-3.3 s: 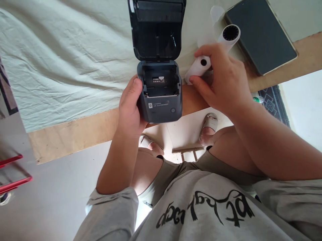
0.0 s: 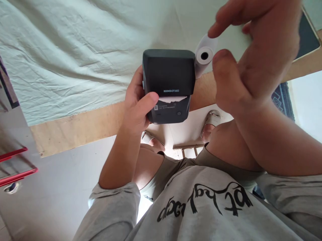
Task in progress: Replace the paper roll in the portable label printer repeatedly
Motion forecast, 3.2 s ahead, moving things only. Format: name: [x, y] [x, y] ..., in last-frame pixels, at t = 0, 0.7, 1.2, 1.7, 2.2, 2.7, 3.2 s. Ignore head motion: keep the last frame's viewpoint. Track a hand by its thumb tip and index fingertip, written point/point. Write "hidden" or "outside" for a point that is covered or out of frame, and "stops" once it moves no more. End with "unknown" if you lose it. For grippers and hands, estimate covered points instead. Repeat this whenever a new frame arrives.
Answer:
thin paper roll with wide black core: [171, 100] hidden hidden [171, 75] [174, 78] [172, 85] [174, 104]
left hand: [150, 88]/[158, 64] [164, 100]/[159, 70] [167, 98]/[156, 63] [164, 97]/[155, 65] [159, 97]/[159, 64] [164, 104]/[157, 66] [165, 104]/[156, 66]

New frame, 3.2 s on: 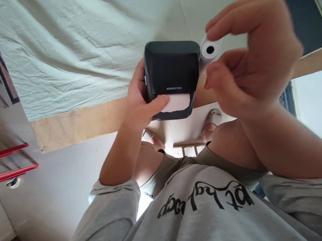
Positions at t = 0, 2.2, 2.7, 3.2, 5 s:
dark portable label printer: [172, 80] [176, 79] [176, 79] [175, 72] [179, 85]
thin paper roll with wide black core: [175, 102] [184, 64] [184, 64] [176, 92] [185, 81]

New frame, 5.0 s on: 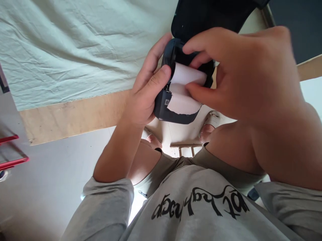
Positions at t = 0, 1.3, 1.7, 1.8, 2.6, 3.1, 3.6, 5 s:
dark portable label printer: [181, 82] [183, 79] [173, 72] [175, 74] [184, 76] [186, 76] [186, 76] [185, 79]
thin paper roll with wide black core: [187, 79] [273, 18] [273, 18] [273, 18] [273, 18] [273, 18] [273, 18] hidden
thick paper roll with narrow core: [213, 49] [213, 49] [210, 54] [210, 65] [240, 62] [238, 52] [229, 62] [199, 47]
left hand: [168, 68]/[180, 37] [167, 64]/[176, 35] [145, 51]/[157, 33] [146, 51]/[159, 33] [163, 60]/[170, 33] [165, 62]/[174, 37] [168, 63]/[179, 38] [177, 70]/[177, 33]
right hand: [192, 86]/[188, 56] [231, 63]/[230, 25] [215, 69]/[212, 61] [214, 73]/[213, 67] [231, 65]/[231, 52] [229, 74]/[230, 44] [222, 76]/[226, 51] [200, 87]/[209, 51]

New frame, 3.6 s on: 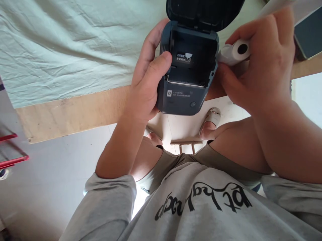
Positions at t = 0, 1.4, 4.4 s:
thick paper roll with narrow core: [236, 52] [206, 38] [195, 68]
left hand: [171, 54]/[184, 25] [181, 61]/[181, 21] [173, 53]/[182, 52]
right hand: [227, 69]/[231, 42] [204, 80]/[215, 40] [277, 21]/outside

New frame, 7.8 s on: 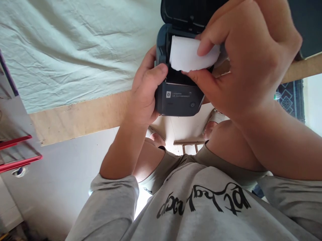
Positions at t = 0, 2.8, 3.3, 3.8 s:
thin paper roll with wide black core: [194, 54] [178, 101] [191, 74] [191, 79]
left hand: [165, 58]/[184, 51] [152, 61]/[162, 73] [165, 55]/[188, 55] [176, 70]/[187, 49]
right hand: [205, 64]/[203, 51] [199, 100]/[217, 35] unknown

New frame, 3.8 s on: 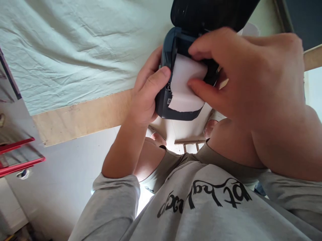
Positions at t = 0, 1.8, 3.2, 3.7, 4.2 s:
thin paper roll with wide black core: [189, 76] hidden hidden [263, 25] hidden
thick paper roll with narrow core: [249, 31] [234, 36] [198, 49] [182, 82] [185, 101]
left hand: [173, 67]/[183, 45] [164, 58]/[184, 61] [171, 64]/[174, 53] [161, 82]/[175, 29] [167, 90]/[177, 27]
right hand: [190, 83]/[191, 59] [225, 57]/[238, 10] [207, 66]/[202, 47] [194, 102]/[196, 82] [234, 39]/[224, 4]

